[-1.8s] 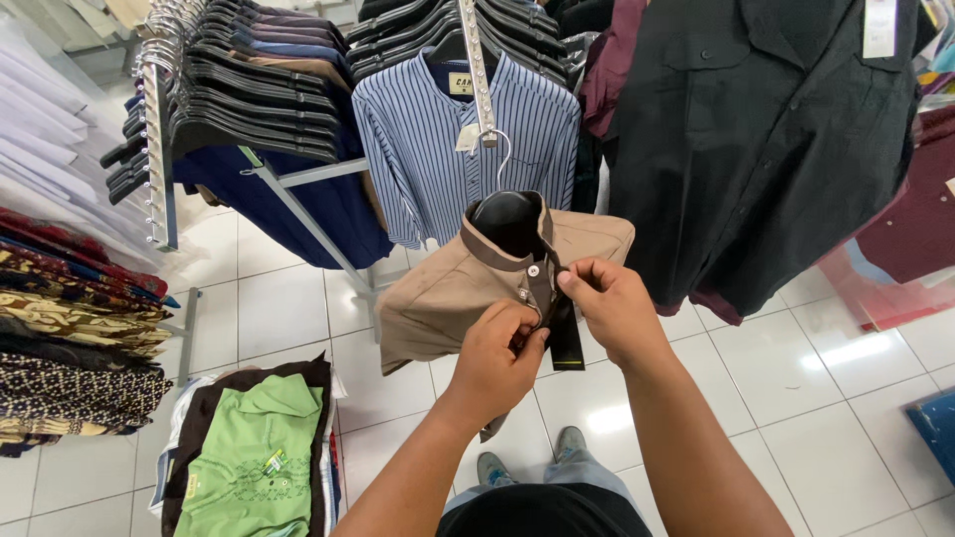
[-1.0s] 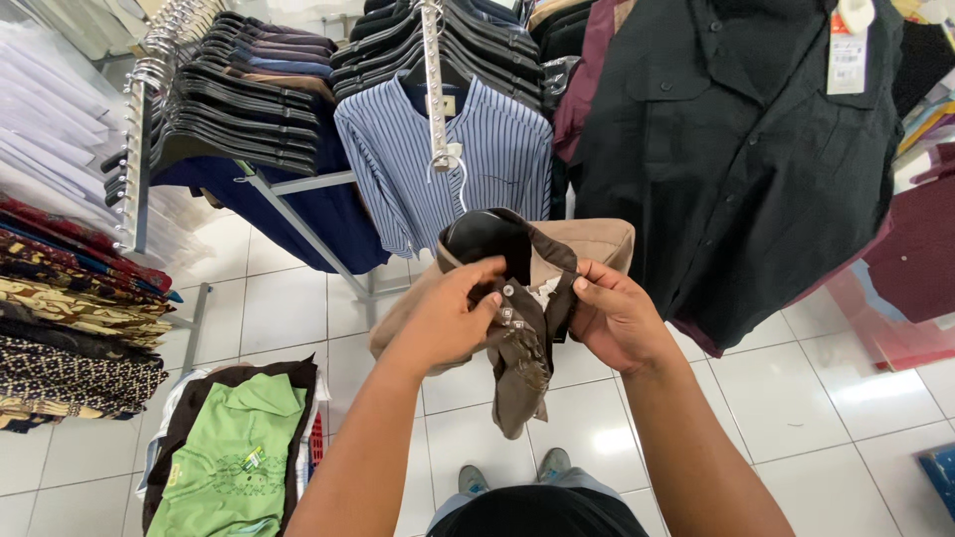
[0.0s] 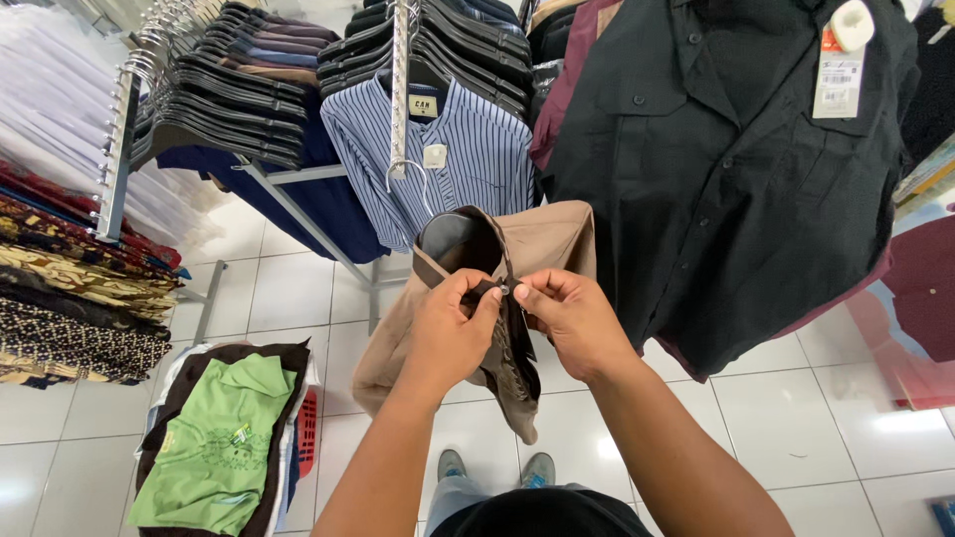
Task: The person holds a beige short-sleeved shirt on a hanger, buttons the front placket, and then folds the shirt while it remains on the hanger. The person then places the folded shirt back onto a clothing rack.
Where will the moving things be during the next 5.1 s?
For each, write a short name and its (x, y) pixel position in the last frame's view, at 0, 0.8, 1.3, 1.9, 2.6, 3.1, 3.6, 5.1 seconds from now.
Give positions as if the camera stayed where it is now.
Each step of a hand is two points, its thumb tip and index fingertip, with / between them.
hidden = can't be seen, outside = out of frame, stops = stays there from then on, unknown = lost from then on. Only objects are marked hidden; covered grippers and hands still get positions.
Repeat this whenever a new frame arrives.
beige short-sleeved shirt on hanger: (485, 306) (465, 291) (450, 292) (450, 295) (453, 301) (449, 307) (428, 288) (421, 292)
left hand: (489, 290)/(498, 295) (465, 282)/(476, 279) (449, 274)/(461, 285) (451, 274)/(463, 286) (456, 286)/(464, 300) (435, 292)/(443, 303) (360, 264)/(354, 234) (410, 354)/(434, 370)
right hand: (514, 291)/(514, 291) (479, 297)/(488, 292) (463, 292)/(470, 291) (465, 287)/(472, 289) (467, 288)/(471, 294) (464, 296)/(472, 293) (507, 237)/(510, 221) (506, 302)/(481, 316)

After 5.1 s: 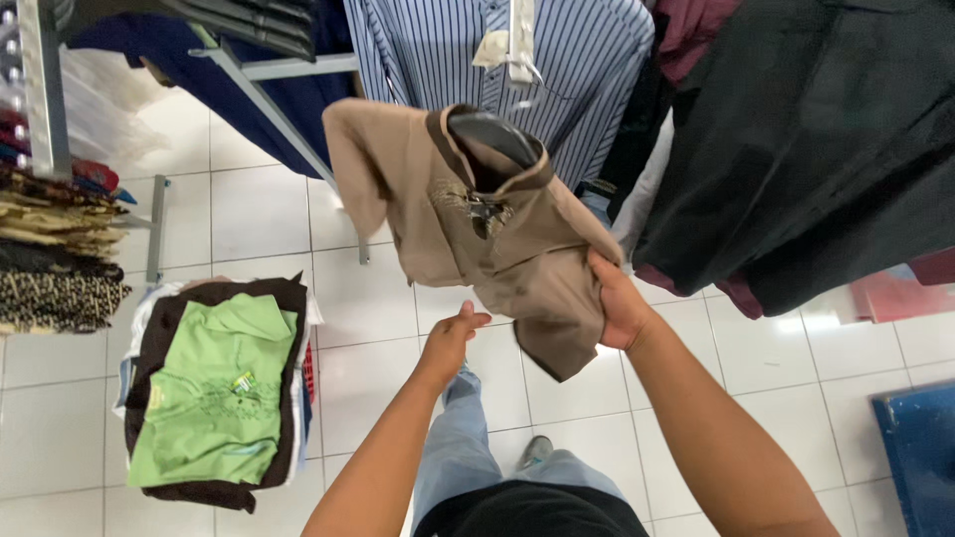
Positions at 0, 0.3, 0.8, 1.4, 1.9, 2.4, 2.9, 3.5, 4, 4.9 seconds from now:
beige short-sleeved shirt on hanger: (477, 231) (529, 278) (599, 400) (566, 406) (539, 431) outside (605, 468) (657, 433) (648, 404) (507, 193)
left hand: (471, 306)/(491, 320) (496, 343)/(522, 341) (531, 446)/(538, 421) (495, 450)/(515, 438) (491, 469)/(498, 483) outside/(540, 519) (555, 510)/(564, 476) (642, 485)/(641, 493) (612, 448)/(621, 446) (455, 333)/(456, 324)
right hand: (589, 246)/(548, 259) (600, 293)/(540, 308) (661, 364)/(592, 372) (645, 394)/(630, 409) (606, 432)/(595, 453) outside/(681, 476) (675, 501)/(655, 459) (726, 462)/(706, 470) (728, 412)/(724, 414) (639, 301)/(644, 295)

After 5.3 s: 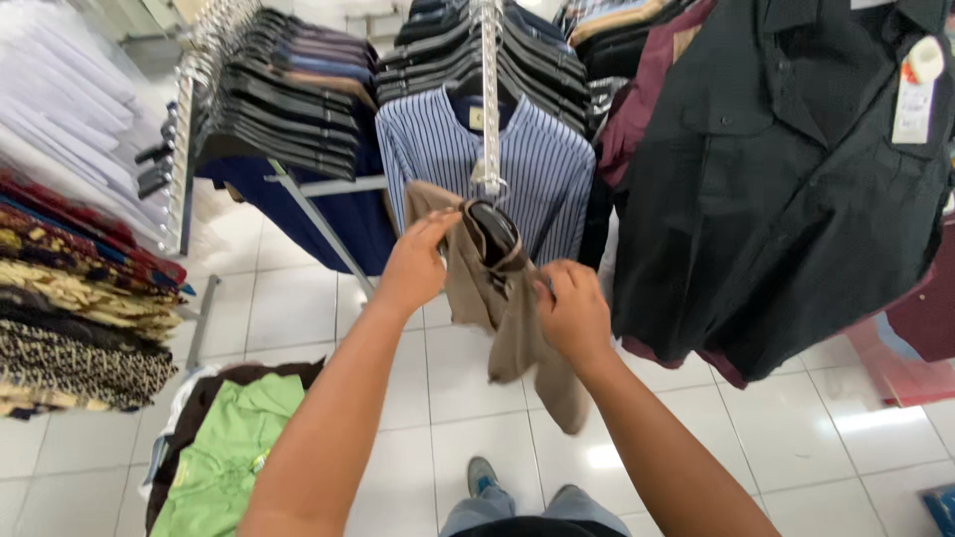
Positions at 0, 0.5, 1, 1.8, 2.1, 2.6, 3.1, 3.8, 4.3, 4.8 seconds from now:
beige short-sleeved shirt on hanger: (500, 291) (500, 298) (484, 291) (499, 290) (490, 335) (521, 380) (561, 431) (536, 462) (506, 455) (483, 416)
left hand: (435, 246)/(457, 215) (469, 250)/(464, 236) (422, 304)/(400, 272) (438, 394)/(432, 369) (452, 448)/(473, 413) (482, 467)/(492, 474) (516, 478)/(529, 497) outside/(515, 491) (455, 494)/(466, 477) (478, 498)/(483, 509)
right hand: (540, 285)/(547, 275) (562, 253)/(561, 248) (566, 239)/(571, 225) (478, 361)/(471, 379) (514, 394)/(483, 412) (589, 451)/(584, 463) (649, 480)/(630, 520) (638, 529)/(603, 478) (586, 516)/(568, 478) (556, 489)/(541, 494)

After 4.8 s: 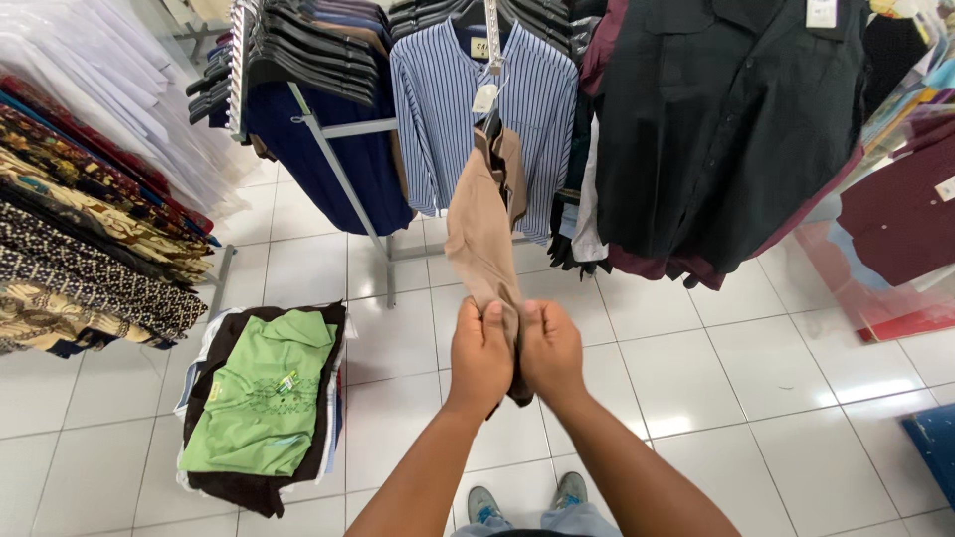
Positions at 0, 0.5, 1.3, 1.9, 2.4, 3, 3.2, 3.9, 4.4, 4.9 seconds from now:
beige short-sleeved shirt on hanger: (486, 254) (502, 256) (487, 175) (486, 181) (492, 183) (477, 190) (480, 195) (491, 217) (484, 206) (484, 230)
left hand: (484, 298)/(488, 315) (492, 306)/(498, 308) (475, 307)/(476, 302) (462, 164)/(456, 153) (455, 167)/(458, 151) (425, 166)/(441, 149) (421, 163)/(438, 147) (434, 278)/(438, 277) (450, 232)/(434, 218) (422, 304)/(424, 307)
right hand: (547, 304)/(535, 315) (569, 294)/(566, 298) (544, 278)/(545, 277) (527, 143)/(526, 139) (517, 119)/(500, 104) (518, 145)/(512, 133) (519, 152)/(510, 132) (537, 247)/(538, 248) (530, 226)/(546, 222) (556, 290)/(556, 284)

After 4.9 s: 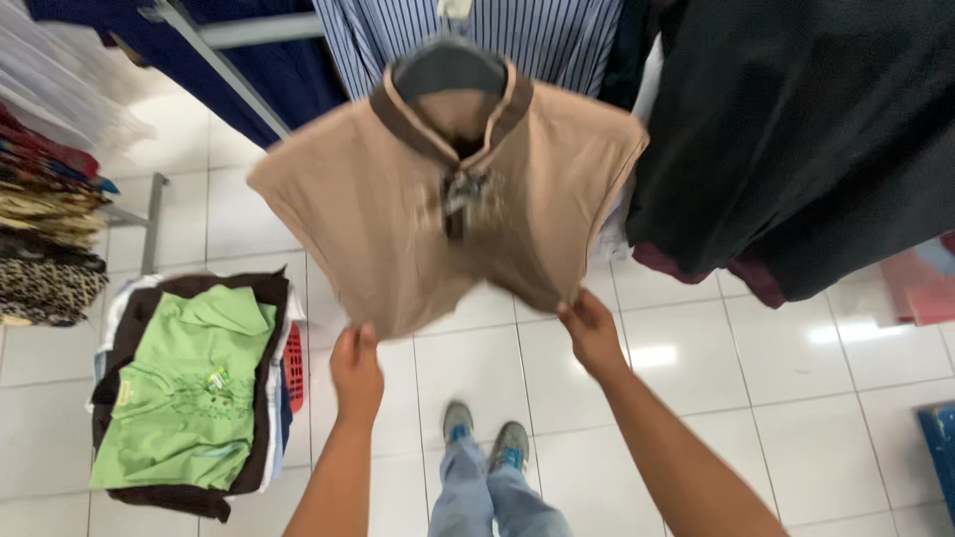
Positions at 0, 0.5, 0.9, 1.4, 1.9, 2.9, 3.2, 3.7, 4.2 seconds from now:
beige short-sleeved shirt on hanger: (460, 216) (445, 353) (460, 406) (429, 534) outside (618, 517) (636, 477) (635, 500) outside
left hand: (366, 328)/(372, 326) (215, 427)/(240, 456) (186, 388)/(221, 400) outside/(156, 485) outside/(145, 505) outside outside outside/(256, 514) outside
right hand: (559, 305)/(559, 291) (687, 394)/(677, 417) (774, 341)/(748, 345) outside/(839, 466) outside/(876, 488) outside outside/(949, 347) outside outside

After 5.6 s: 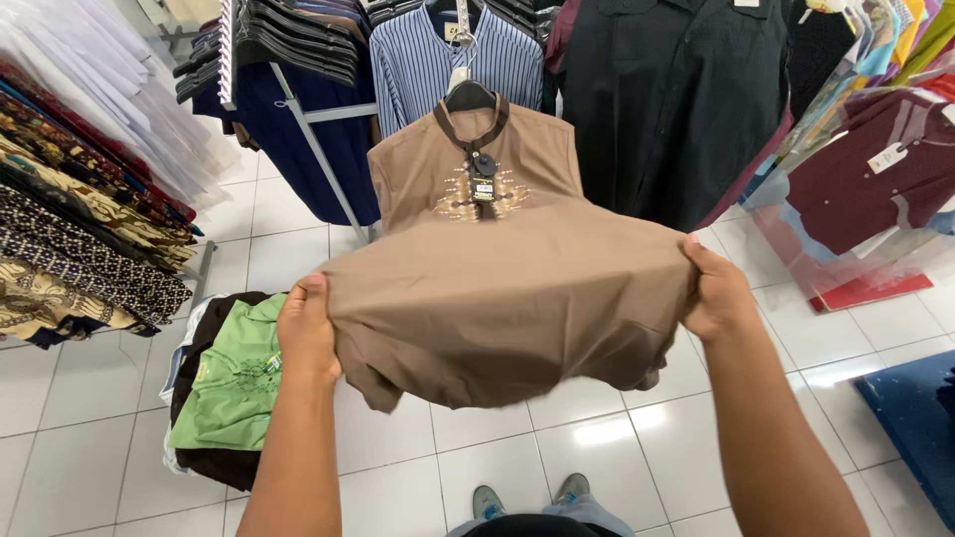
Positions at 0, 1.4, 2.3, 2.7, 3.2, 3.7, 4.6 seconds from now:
beige short-sleeved shirt on hanger: (492, 261) (524, 246) (534, 250) (503, 257) (475, 220) (475, 220) (465, 185)
left hand: (316, 276)/(323, 282) (396, 327)/(394, 321) (420, 318)/(423, 325) (431, 364)/(423, 362) (442, 327)/(419, 322) (357, 225)/(353, 220) (382, 168)/(375, 161)
right hand: (692, 238)/(673, 241) (703, 250)/(696, 244) (722, 223)/(718, 232) (635, 293)/(632, 293) (588, 285)/(588, 296) (599, 150)/(593, 144) (542, 140)/(538, 136)

